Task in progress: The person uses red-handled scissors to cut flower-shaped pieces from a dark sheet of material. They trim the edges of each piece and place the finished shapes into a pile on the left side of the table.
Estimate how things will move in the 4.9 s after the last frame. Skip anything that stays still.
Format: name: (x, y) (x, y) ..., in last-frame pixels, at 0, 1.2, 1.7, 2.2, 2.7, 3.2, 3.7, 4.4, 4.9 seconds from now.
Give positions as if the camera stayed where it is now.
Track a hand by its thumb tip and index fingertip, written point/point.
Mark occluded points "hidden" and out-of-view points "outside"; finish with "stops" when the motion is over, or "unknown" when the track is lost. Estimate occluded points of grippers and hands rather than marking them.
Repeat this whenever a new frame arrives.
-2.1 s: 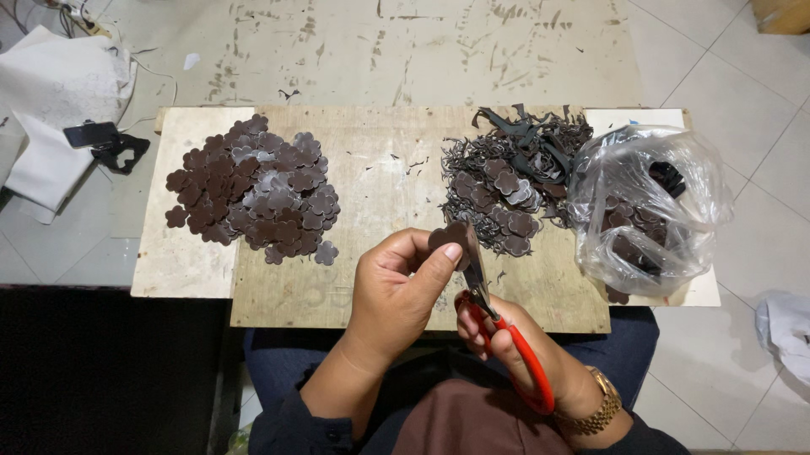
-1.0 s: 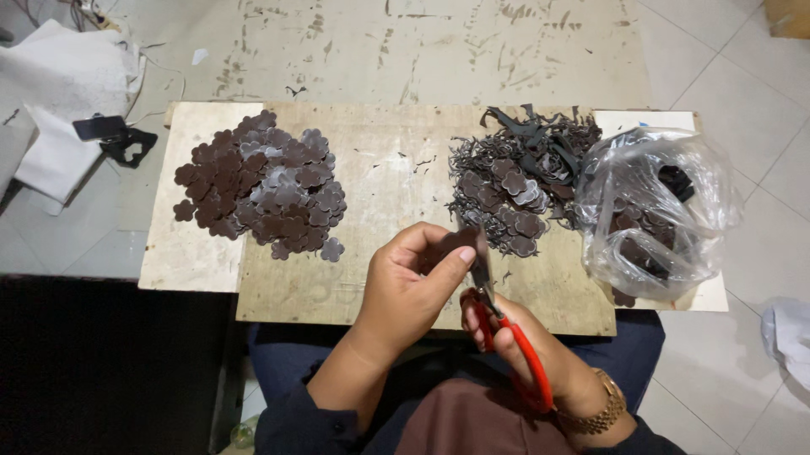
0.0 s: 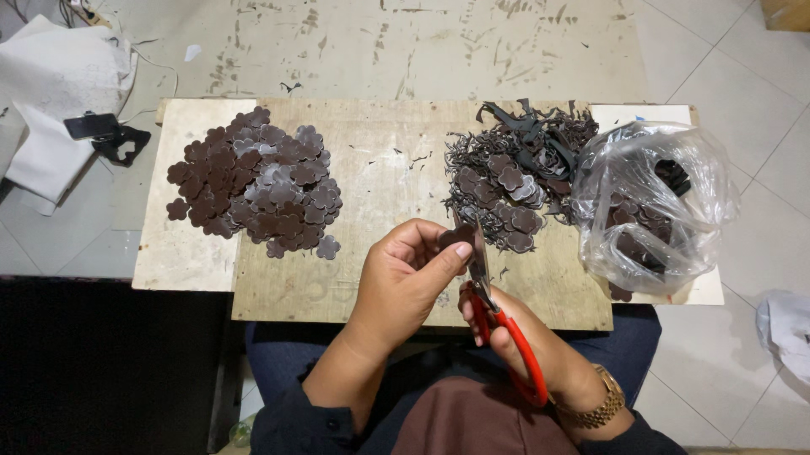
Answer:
dark brown flower-shaped piece: (457, 241) (458, 241) (469, 252) (464, 249) (464, 250) (469, 255) stops
right hand: (505, 336)/(458, 306) (510, 332)/(465, 316) (516, 331)/(458, 303) (512, 321)/(458, 305) (505, 321)/(467, 318) (505, 322)/(460, 310) (506, 324)/(457, 313) (506, 326)/(461, 321) (501, 319)/(465, 320)

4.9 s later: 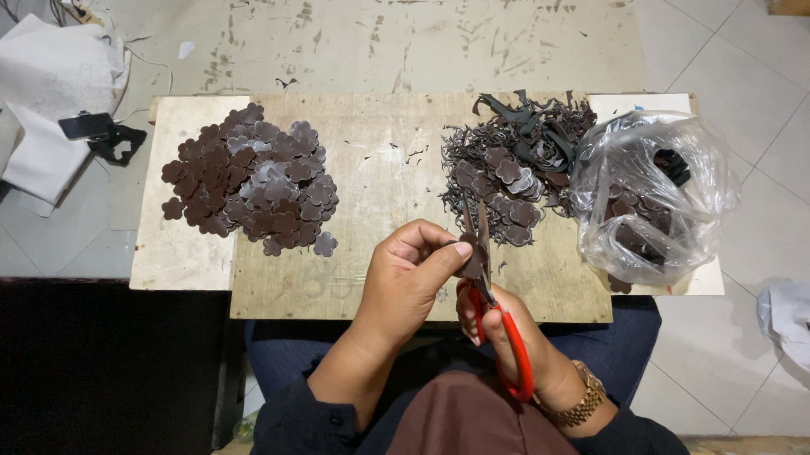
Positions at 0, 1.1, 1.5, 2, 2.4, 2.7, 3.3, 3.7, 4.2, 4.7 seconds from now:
red-handled scissors: (487, 296) (482, 296) (479, 295) (479, 295) (478, 296) (477, 297) (474, 296) (480, 288) (483, 277) (490, 280)
dark brown flower-shaped piece: (466, 255) (454, 251) (445, 248) (440, 243) (434, 240) (431, 238) (430, 232) (428, 222) (437, 228) (414, 234)
left hand: (463, 249)/(459, 250) (452, 243)/(451, 241) (446, 240)/(444, 240) (445, 234)/(446, 234) (444, 234)/(444, 231) (441, 235)/(440, 230) (435, 235)/(434, 225) (428, 232)/(427, 209) (421, 239)/(439, 214) (409, 234)/(410, 229)
right hand: (497, 315)/(462, 316) (487, 312)/(468, 324) (483, 315)/(469, 327) (480, 313)/(472, 328) (477, 312)/(470, 327) (473, 311)/(467, 326) (468, 311)/(463, 327) (480, 300)/(472, 324) (489, 279)/(475, 313) (488, 284)/(483, 314)

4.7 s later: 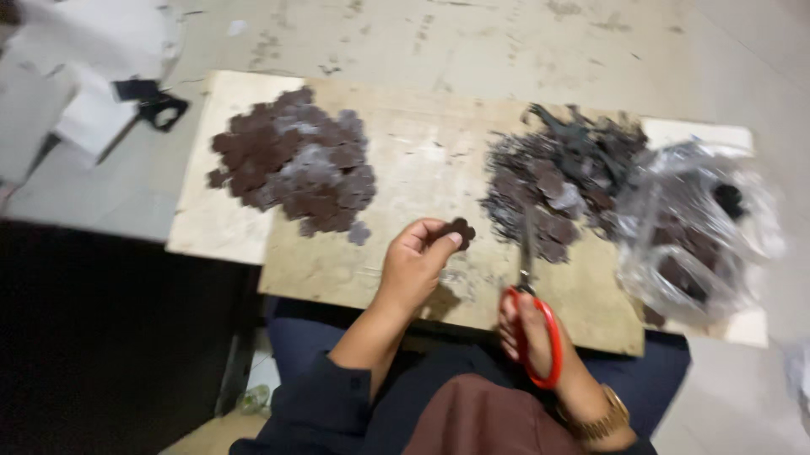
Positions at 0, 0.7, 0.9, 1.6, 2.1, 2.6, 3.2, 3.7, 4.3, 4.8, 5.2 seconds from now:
red-handled scissors: (526, 291) (527, 298) (526, 297) (530, 297) (537, 298) (577, 296) (595, 294) (590, 278) (605, 264) (605, 268) (597, 267)
dark brown flower-shaped piece: (457, 234) (367, 223) (372, 252) (385, 269) hidden hidden hidden hidden hidden hidden hidden
dark brown flower-shaped piece: hidden hidden hidden hidden hidden hidden hidden hidden hidden (556, 192) (536, 216)
left hand: (452, 234)/(453, 229) (365, 220)/(372, 218) (370, 226)/(381, 244) (375, 224)/(433, 234) (305, 153)/(283, 149) (473, 302)/(426, 225) (359, 230)/(299, 205) (401, 220)/(346, 190) (556, 200)/(553, 171) (556, 190)/(549, 186) (516, 223)/(518, 209)
right hand: (525, 295)/(514, 324) (522, 301)/(519, 330) (520, 301)/(516, 330) (524, 304)/(516, 326) (526, 305)/(524, 331) (560, 301)/(549, 318) (571, 290)/(566, 308) (563, 273)/(562, 291) (574, 261)/(566, 279) stops

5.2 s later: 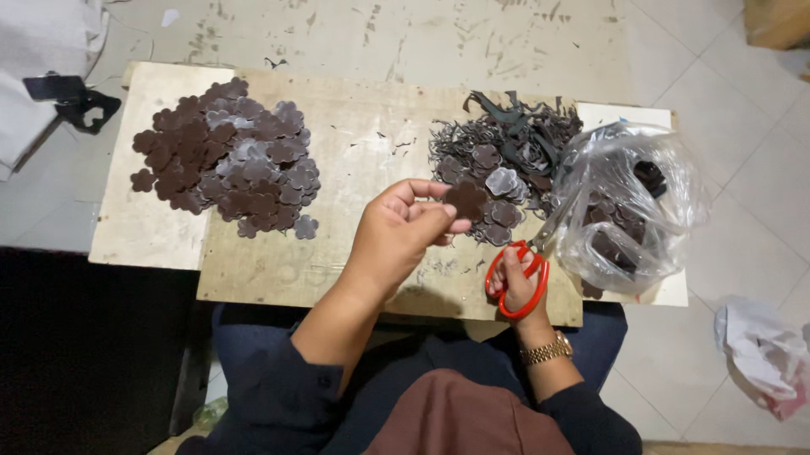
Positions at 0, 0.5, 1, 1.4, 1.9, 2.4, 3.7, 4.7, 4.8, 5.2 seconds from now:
red-handled scissors: (534, 248) (580, 242) (552, 249) (492, 283) (467, 297) (469, 294) (466, 295) (473, 303) stops
dark brown flower-shaped piece: (466, 200) (475, 247) (461, 240) (436, 223) (442, 223) (445, 224) (440, 229) (447, 243) (452, 248) (454, 247)
left hand: (447, 208)/(448, 195) (457, 252)/(455, 246) (451, 243)/(455, 233) (433, 232)/(433, 224) (435, 232)/(427, 226) (443, 235)/(431, 233) (437, 239)/(430, 234) (448, 249)/(442, 253) (451, 255)/(443, 259) (455, 255)/(450, 258)
right hand: (509, 247)/(506, 267) (525, 263)/(522, 262) (478, 263)/(498, 261) (465, 312)/(472, 272) (474, 332)/(435, 283) (477, 324)/(437, 305) (474, 327)/(445, 320) (486, 332)/(444, 317) (490, 335)/(444, 321) (495, 332)/(445, 321)

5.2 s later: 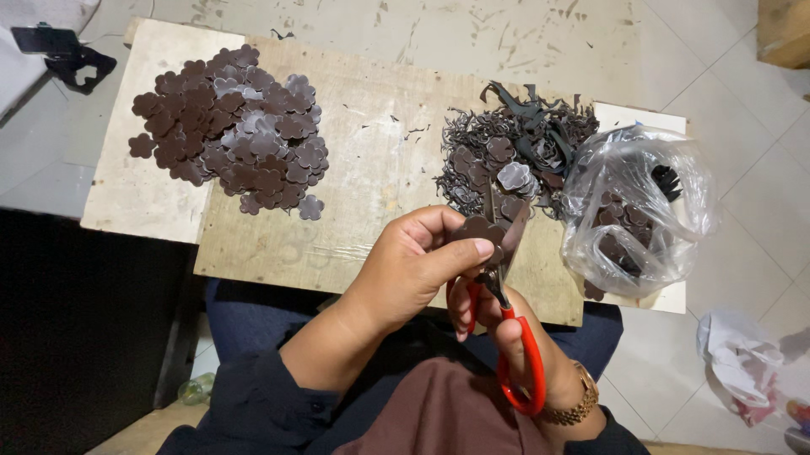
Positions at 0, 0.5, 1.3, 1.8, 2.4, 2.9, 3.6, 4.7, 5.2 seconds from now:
red-handled scissors: (500, 297) (501, 295) (499, 290) (496, 288) (492, 288) (488, 290) (483, 291) (491, 285) (495, 287)
dark brown flower-shaped piece: (480, 239) (480, 238) (482, 240) (478, 239) (470, 234) (454, 228) (445, 218) (464, 221) (466, 223)
left hand: (481, 248)/(474, 250) (481, 241)/(476, 243) (482, 242)/(475, 247) (475, 238)/(470, 244) (467, 232)/(461, 236) (457, 227)/(454, 231) (453, 217)/(450, 222) (466, 223)/(468, 220) (473, 232)/(470, 217)
right hand: (523, 329)/(461, 314) (522, 323)/(459, 314) (511, 315)/(471, 306) (508, 314)/(469, 308) (501, 313)/(469, 312) (494, 316)/(469, 317) (486, 316)/(467, 319) (497, 303)/(473, 311) (500, 307)/(471, 309)

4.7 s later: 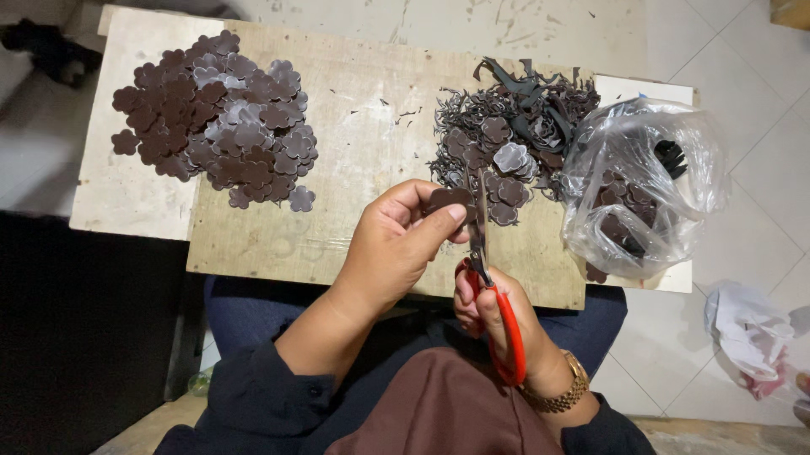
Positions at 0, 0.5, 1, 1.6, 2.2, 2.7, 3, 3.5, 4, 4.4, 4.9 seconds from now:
red-handled scissors: (483, 276) (487, 278) (487, 278) (485, 282) (481, 284) (480, 285) (480, 285) (479, 284) (480, 284) (485, 283) (499, 286)
dark brown flower-shaped piece: (452, 210) (454, 212) (456, 208) (454, 217) (449, 220) (446, 222) (446, 222) (449, 219) (453, 221) (463, 223) (475, 226)
left hand: (454, 212)/(457, 208) (462, 220)/(459, 205) (463, 217)/(461, 203) (460, 227)/(454, 192) (457, 234)/(447, 189) (455, 235)/(444, 193) (456, 235)/(444, 191) (454, 229)/(441, 192) (455, 231)/(445, 196) (467, 232)/(454, 223) (480, 232)/(468, 224)
right hand: (489, 295)/(467, 303) (492, 299)/(464, 301) (492, 296)/(469, 301) (499, 310)/(460, 303) (492, 311)/(453, 301) (493, 311)/(458, 304) (495, 309)/(465, 307) (491, 306)/(463, 308) (490, 302)/(464, 308) (498, 307)/(464, 304) (513, 304)/(478, 305)

